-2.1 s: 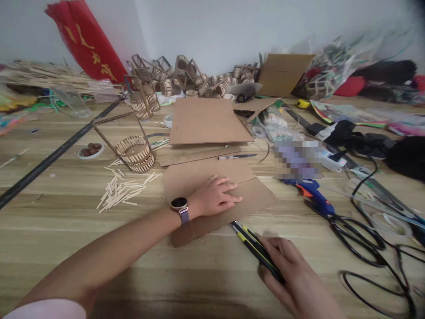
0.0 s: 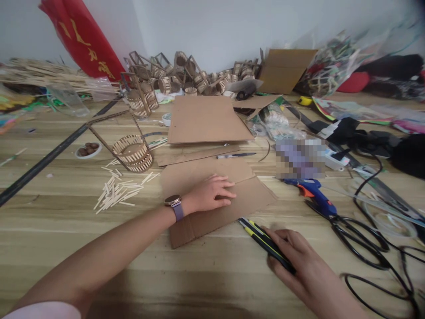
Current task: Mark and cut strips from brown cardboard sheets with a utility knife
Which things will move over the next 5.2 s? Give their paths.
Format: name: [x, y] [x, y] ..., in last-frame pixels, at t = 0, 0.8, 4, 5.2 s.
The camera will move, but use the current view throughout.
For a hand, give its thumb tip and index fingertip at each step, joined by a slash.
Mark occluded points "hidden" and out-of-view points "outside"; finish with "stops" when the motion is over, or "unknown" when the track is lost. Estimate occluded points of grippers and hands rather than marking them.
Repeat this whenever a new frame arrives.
yellow and black utility knife: [265, 243] [257, 250] hidden [284, 248]
printed brown cardboard sheet: [212, 198] [212, 198] [204, 183] [206, 184]
left hand: [230, 203]/[235, 198] [230, 203]/[234, 199] [247, 222]/[247, 220] [233, 231]/[222, 219]
right hand: [272, 254]/[255, 229] [264, 261]/[250, 235] unknown

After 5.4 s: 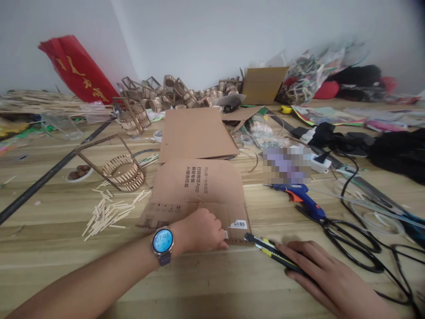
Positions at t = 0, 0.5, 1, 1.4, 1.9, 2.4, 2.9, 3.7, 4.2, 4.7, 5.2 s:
yellow and black utility knife: [274, 253] [276, 231] [274, 233] [273, 232] [265, 244] [275, 228] [273, 241] [265, 237] [267, 233] [265, 231] [261, 231]
printed brown cardboard sheet: [198, 198] [194, 195] [192, 192] [193, 193] [193, 195] [193, 195] [193, 195] [190, 195] [187, 197] [187, 203] [186, 203]
left hand: [227, 249]/[213, 238] [230, 227]/[216, 228] [228, 220]/[220, 213] [228, 220]/[220, 212] [228, 220]/[220, 213] [226, 219]/[219, 221] [226, 219]/[217, 221] [227, 216]/[221, 218] [227, 214]/[224, 213] [226, 228]/[246, 207] unknown
right hand: [290, 271]/[275, 247] [288, 244]/[275, 226] [286, 246]/[274, 228] [284, 247]/[272, 230] [283, 262]/[269, 243] [286, 243]/[274, 224] [282, 254]/[269, 234] [273, 252]/[263, 233] [269, 241]/[260, 226] [270, 239]/[260, 225] [267, 242]/[260, 226]

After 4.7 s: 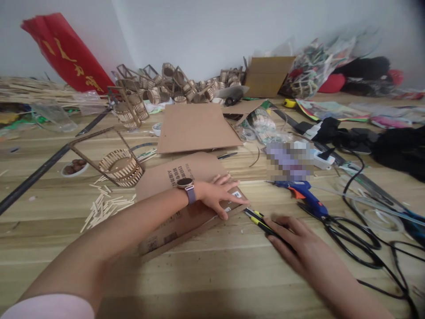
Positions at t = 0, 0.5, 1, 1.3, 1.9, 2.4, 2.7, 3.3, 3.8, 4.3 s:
yellow and black utility knife: [267, 227] [262, 228] [258, 231] [257, 231] [250, 234] [242, 239] [241, 241] [237, 241] [233, 245] [228, 248]
right hand: [271, 236]/[262, 221] [269, 239]/[261, 223] [264, 243]/[258, 225] [262, 245]/[256, 227] [256, 251]/[250, 232] [247, 256]/[241, 235] [244, 257]/[240, 236] [242, 260]/[237, 238] [239, 263]/[234, 240] [235, 264]/[229, 242]

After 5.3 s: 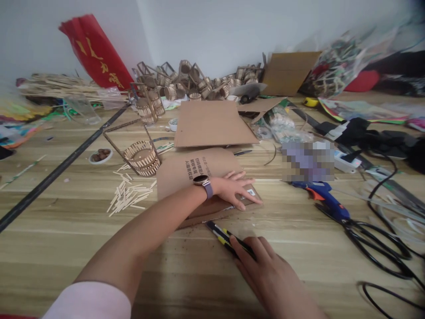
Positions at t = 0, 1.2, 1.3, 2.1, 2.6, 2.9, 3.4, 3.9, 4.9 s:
yellow and black utility knife: [227, 239] [259, 261] [259, 261] [267, 227] [281, 208] [281, 214] [255, 233] [257, 231] [234, 239]
left hand: [242, 211]/[258, 202] [238, 210]/[242, 202] [237, 209]/[242, 202] [235, 211]/[226, 209] [235, 220]/[229, 213] [237, 218]/[229, 212] [224, 213]/[221, 209] [203, 219]/[207, 201] [203, 229]/[221, 209]
right hand: [241, 259]/[231, 241] [249, 210]/[240, 197] [246, 217]/[238, 211] [271, 233]/[259, 219] [279, 214]/[279, 203] [279, 221]/[277, 207] [259, 242]/[255, 227] [257, 238]/[255, 222] [237, 254]/[232, 232]

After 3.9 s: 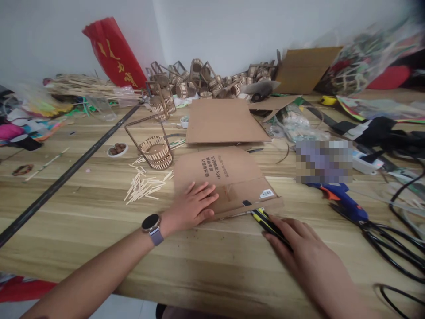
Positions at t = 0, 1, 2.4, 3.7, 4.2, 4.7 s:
yellow and black utility knife: [269, 227] [245, 233] [232, 242] [271, 173] stops
narrow cardboard strip: hidden hidden hidden [212, 186] [218, 183] [220, 177]
left hand: [214, 212]/[218, 196] [214, 222]/[232, 204] [208, 217]/[245, 212] [220, 178]/[213, 182] [225, 173]/[221, 179] [226, 166]/[222, 174]
right hand: [269, 233]/[266, 218] [247, 247]/[243, 227] [239, 251]/[234, 234] unknown

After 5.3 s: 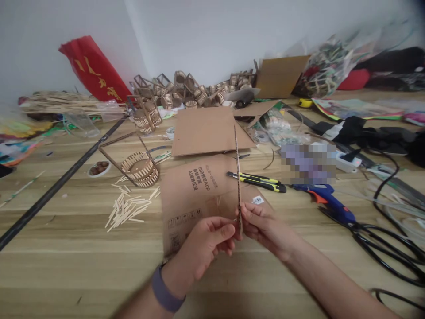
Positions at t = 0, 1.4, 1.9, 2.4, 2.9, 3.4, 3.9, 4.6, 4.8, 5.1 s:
narrow cardboard strip: [238, 184] [231, 190] [224, 188] [223, 191] [225, 191] stops
left hand: [240, 228]/[237, 234] [223, 232]/[227, 237] [224, 229]/[228, 237] [224, 237]/[231, 240] [223, 240]/[230, 243] [231, 237]/[229, 239] [227, 236]/[231, 244] [228, 236]/[229, 247] stops
right hand: [240, 207]/[238, 217] [240, 230]/[233, 229] [236, 232]/[230, 233] [239, 232]/[234, 236] [240, 230]/[237, 239] [241, 231]/[236, 238] [244, 232]/[239, 239] [235, 236]/[233, 238] [240, 231]/[237, 236] [245, 226]/[244, 232]

